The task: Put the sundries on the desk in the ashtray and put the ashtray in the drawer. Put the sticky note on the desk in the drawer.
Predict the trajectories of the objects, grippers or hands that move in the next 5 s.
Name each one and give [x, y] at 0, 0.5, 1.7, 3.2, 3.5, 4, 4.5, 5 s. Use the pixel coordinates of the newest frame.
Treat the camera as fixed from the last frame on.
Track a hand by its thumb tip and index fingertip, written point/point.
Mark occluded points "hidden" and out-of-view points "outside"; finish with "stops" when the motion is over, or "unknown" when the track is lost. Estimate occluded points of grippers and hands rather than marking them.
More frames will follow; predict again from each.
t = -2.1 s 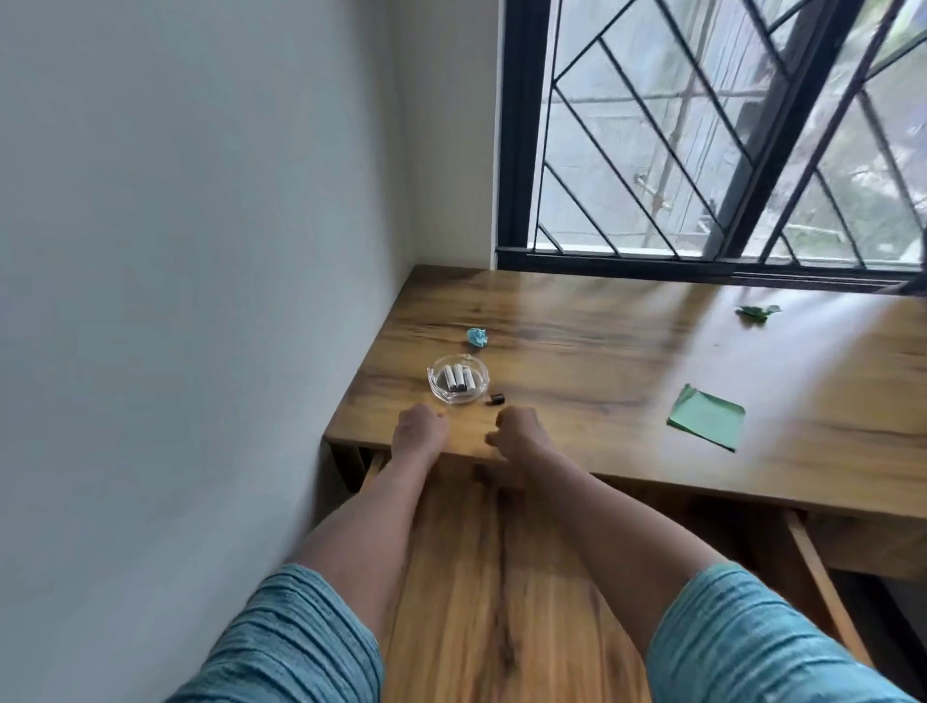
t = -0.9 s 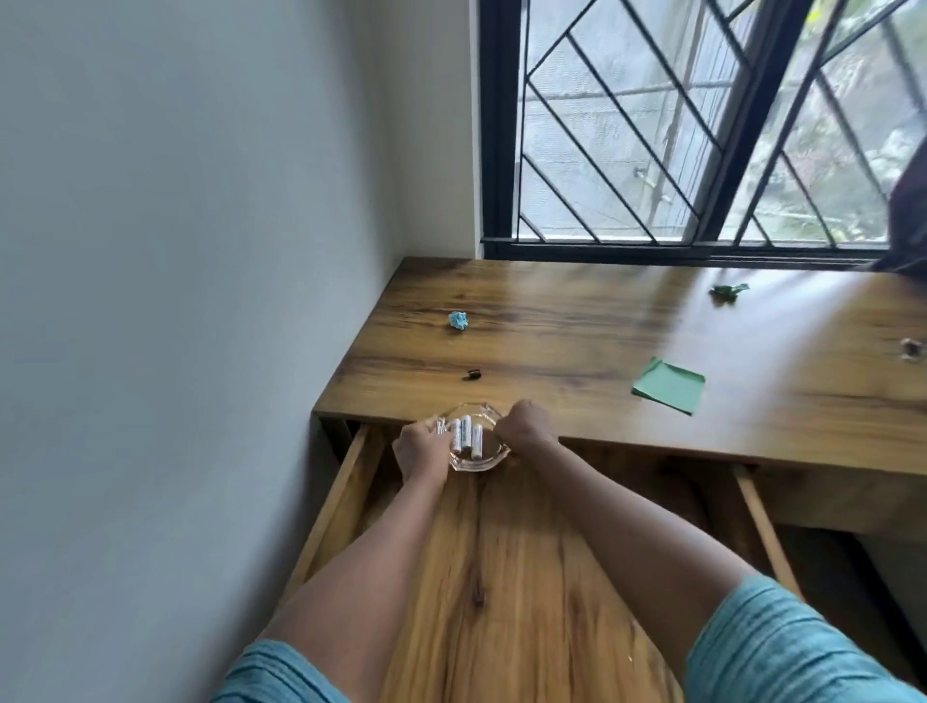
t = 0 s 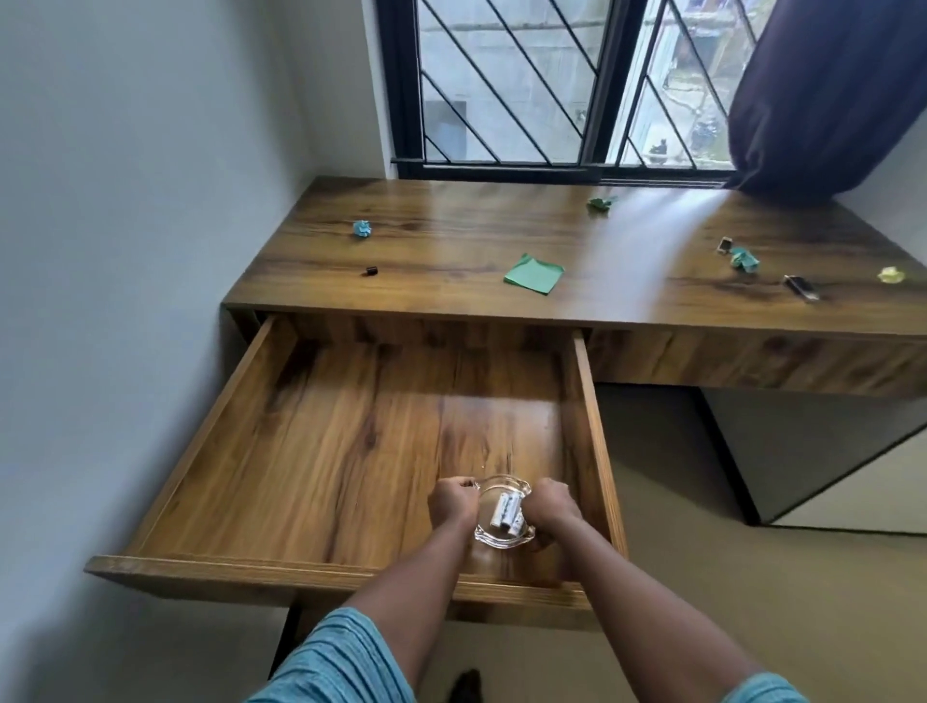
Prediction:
slim black USB drive: [724, 245] [724, 245] [724, 245] [720, 238] [700, 263] [594, 354] [431, 449] [394, 491]
wide black USB adapter: [801, 287] [801, 287] [801, 287] [787, 268] [770, 279] [651, 370] [495, 441] [427, 502]
left hand: [470, 494]/[477, 482] [475, 478]/[482, 490] [766, 336]/[754, 341] [732, 241]/[717, 244] [721, 271]/[699, 267] [616, 362]/[596, 358] [454, 455]/[430, 454] [403, 493]/[381, 487]
right hand: [534, 505]/[527, 513] [526, 495]/[527, 500] [807, 352]/[799, 354] [795, 254]/[787, 254] [783, 276]/[778, 267] [656, 356]/[654, 339] [496, 427]/[493, 410] [420, 487]/[430, 479]

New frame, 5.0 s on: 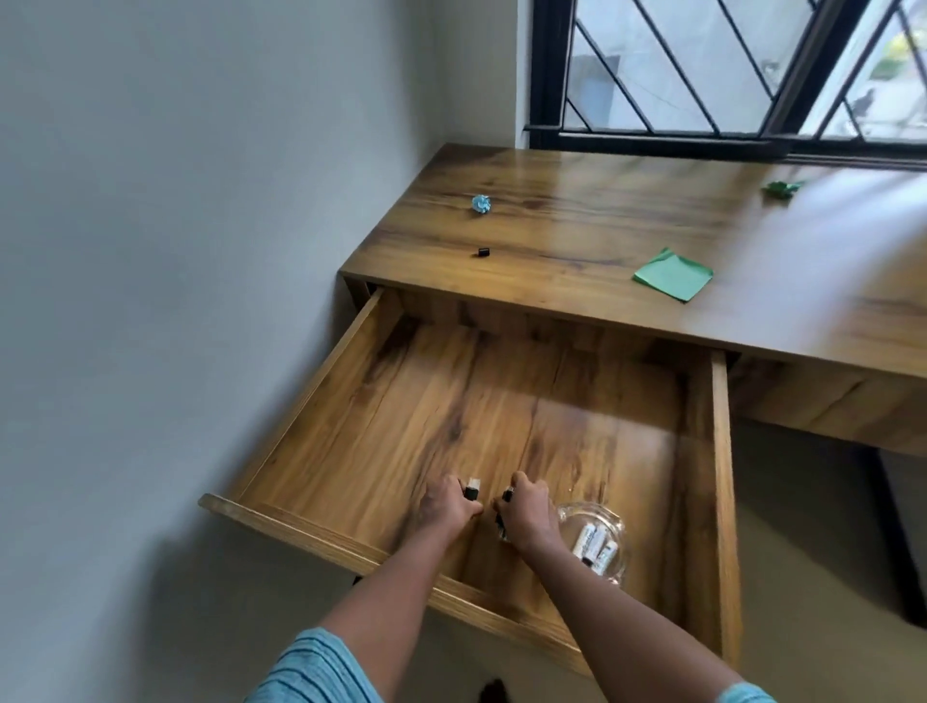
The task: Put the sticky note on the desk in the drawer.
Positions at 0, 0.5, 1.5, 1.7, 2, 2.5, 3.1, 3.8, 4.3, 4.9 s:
tiny black dongle: [481, 252] [481, 252] [481, 252] [481, 252] [481, 252] [473, 301] [461, 369] [443, 433] [429, 481] [428, 493]
left hand: [479, 498]/[458, 485] [477, 501]/[462, 486] [488, 458]/[484, 461] [489, 406]/[482, 404] [472, 299]/[464, 292] [487, 243]/[484, 241] [450, 388]/[464, 371] [419, 482]/[441, 478] [441, 486]/[419, 471] [429, 465]/[415, 465]
right hand: [497, 498]/[510, 491] [498, 498]/[501, 489] [556, 450]/[550, 460] [567, 399]/[557, 409] [533, 312]/[533, 311] [530, 289]/[533, 296] [520, 369]/[519, 334] [551, 458]/[542, 413] [543, 457]/[535, 412] [573, 438]/[568, 399]

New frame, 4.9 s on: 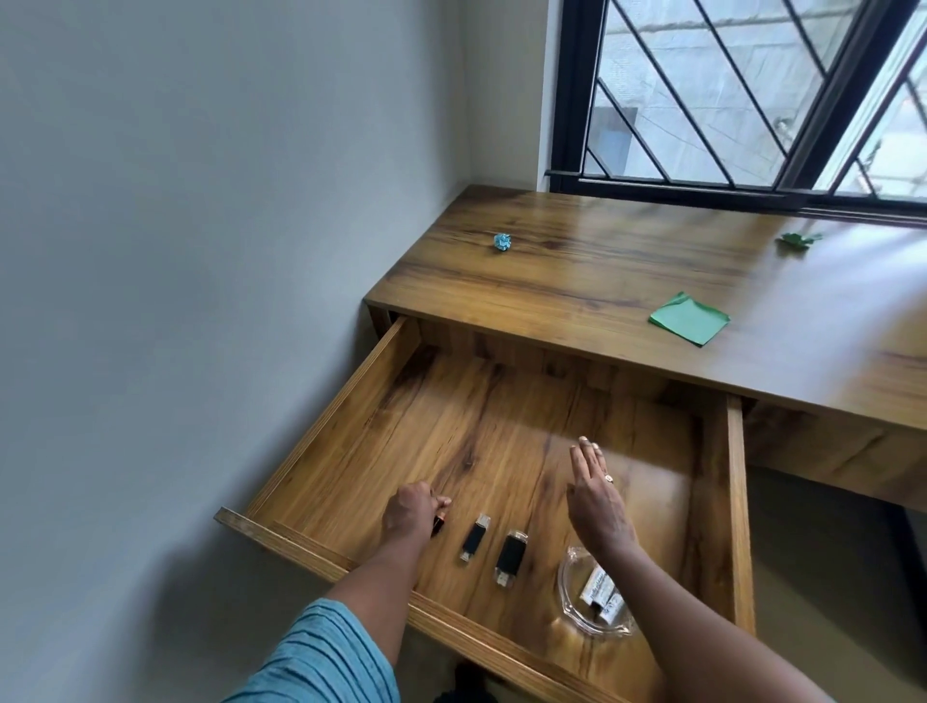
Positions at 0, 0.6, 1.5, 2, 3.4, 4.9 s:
green sticky note sheet: [690, 319] [690, 319] [640, 337] [461, 417] [361, 488] [369, 500]
wooden drawer: [514, 486] [514, 486] [514, 486] [514, 486] [514, 486] [512, 511]
left hand: [440, 496]/[426, 495] [633, 324]/[621, 314] [605, 333]/[612, 329] [440, 409]/[431, 420] [405, 476]/[413, 469] [423, 572]/[394, 584]
right hand: [585, 477]/[582, 438] [704, 339]/[714, 324] [659, 348]/[677, 345] [485, 430]/[492, 419] [419, 475]/[426, 463] [510, 646]/[529, 634]

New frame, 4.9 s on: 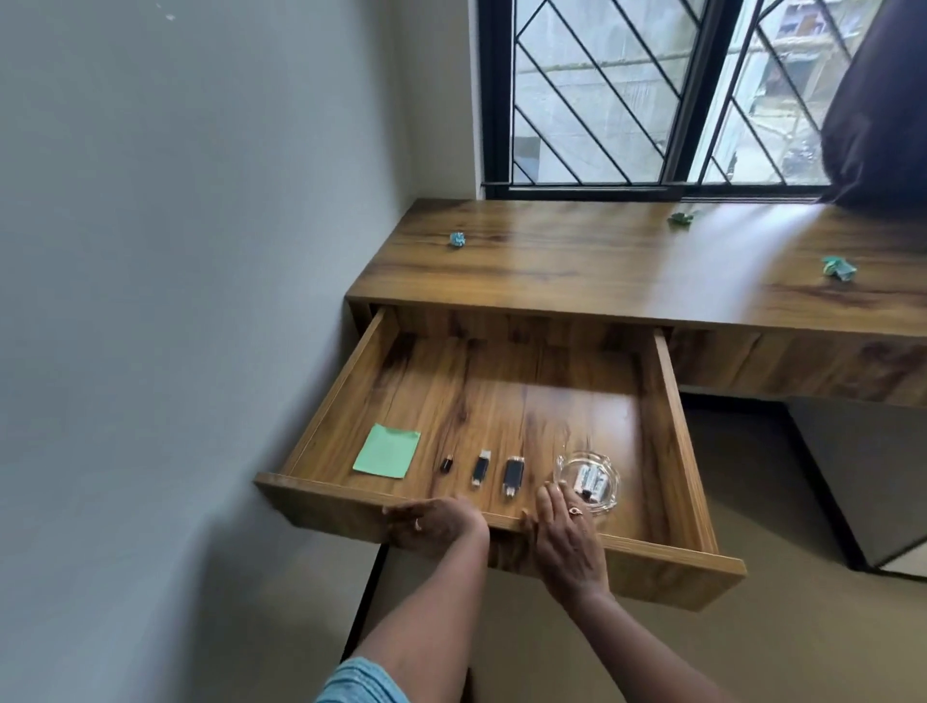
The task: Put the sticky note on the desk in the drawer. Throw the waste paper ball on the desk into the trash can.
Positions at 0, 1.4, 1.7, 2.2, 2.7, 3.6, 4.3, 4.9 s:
wooden drawer: [507, 442] [520, 370] [514, 366] [511, 364] [499, 363] stops
crumpled teal paper: [839, 268] [839, 268] [839, 268] [839, 268] [839, 268] hidden [851, 269] [726, 326]
crumpled yellow paper: hidden hidden hidden hidden outside outside [903, 275] [735, 329]
left hand: [444, 499]/[418, 520] [492, 329]/[460, 352] [496, 310]/[461, 335] [495, 304]/[463, 331] [645, 281]/[614, 266] [867, 264]/[851, 243] [857, 271]/[856, 258] [744, 322]/[715, 307]
right hand: [533, 504]/[542, 509] [545, 346]/[604, 353] [542, 327]/[608, 337] [540, 320]/[608, 326] [694, 307]/[740, 291] outside [923, 272]/[909, 258] [765, 325]/[747, 313]

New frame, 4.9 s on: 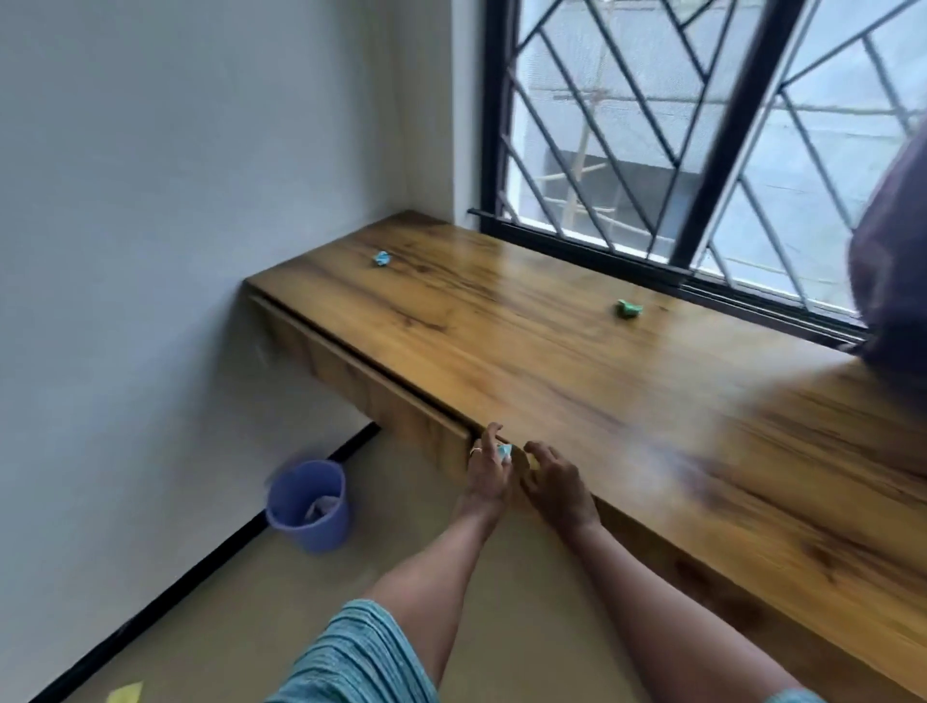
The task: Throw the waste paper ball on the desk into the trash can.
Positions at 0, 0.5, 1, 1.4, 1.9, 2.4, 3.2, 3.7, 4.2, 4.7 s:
crumpled teal paper: [503, 452] [308, 456] [296, 456] [289, 455] [283, 455] hidden hidden hidden hidden hidden
crumpled yellow paper: [532, 461] [370, 454] [320, 474] [324, 495] [324, 515] stops
left hand: [509, 457]/[498, 425] [303, 457]/[313, 444] [255, 461]/[263, 463] [255, 448]/[264, 454] [261, 451]/[273, 454] [249, 445]/[257, 450] [386, 340]/[400, 338] [509, 321]/[520, 305] [556, 288]/[565, 291] [527, 296]/[532, 304]
right hand: [524, 472]/[526, 447] [331, 454]/[339, 440] [270, 453]/[266, 447] [283, 452]/[284, 455] [299, 453]/[300, 445] [278, 446]/[280, 441] [402, 364]/[405, 349] [544, 350]/[546, 334] [616, 315]/[619, 296] [606, 304]/[600, 306]

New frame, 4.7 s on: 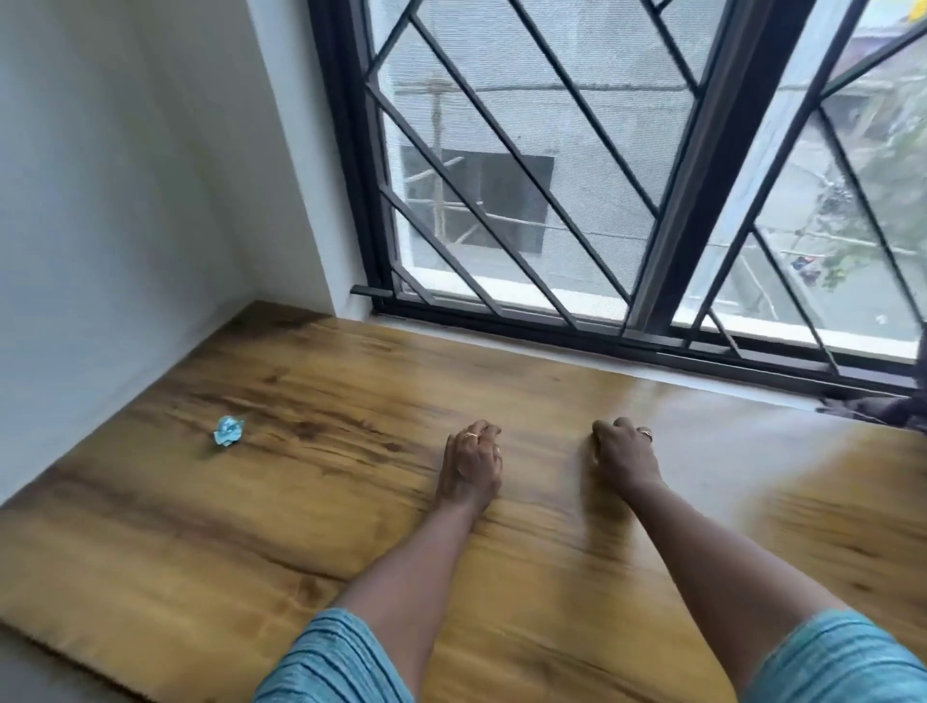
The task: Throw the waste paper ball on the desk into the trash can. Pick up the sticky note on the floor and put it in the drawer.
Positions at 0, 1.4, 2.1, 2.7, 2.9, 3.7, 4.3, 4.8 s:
blue paper ball: [227, 431] [228, 452] outside outside outside hidden hidden hidden
left hand: [500, 463]/[506, 464] [220, 460]/[230, 443] outside outside outside outside outside outside
right hand: [615, 439]/[600, 436] [337, 517]/[320, 479] outside outside outside outside outside outside

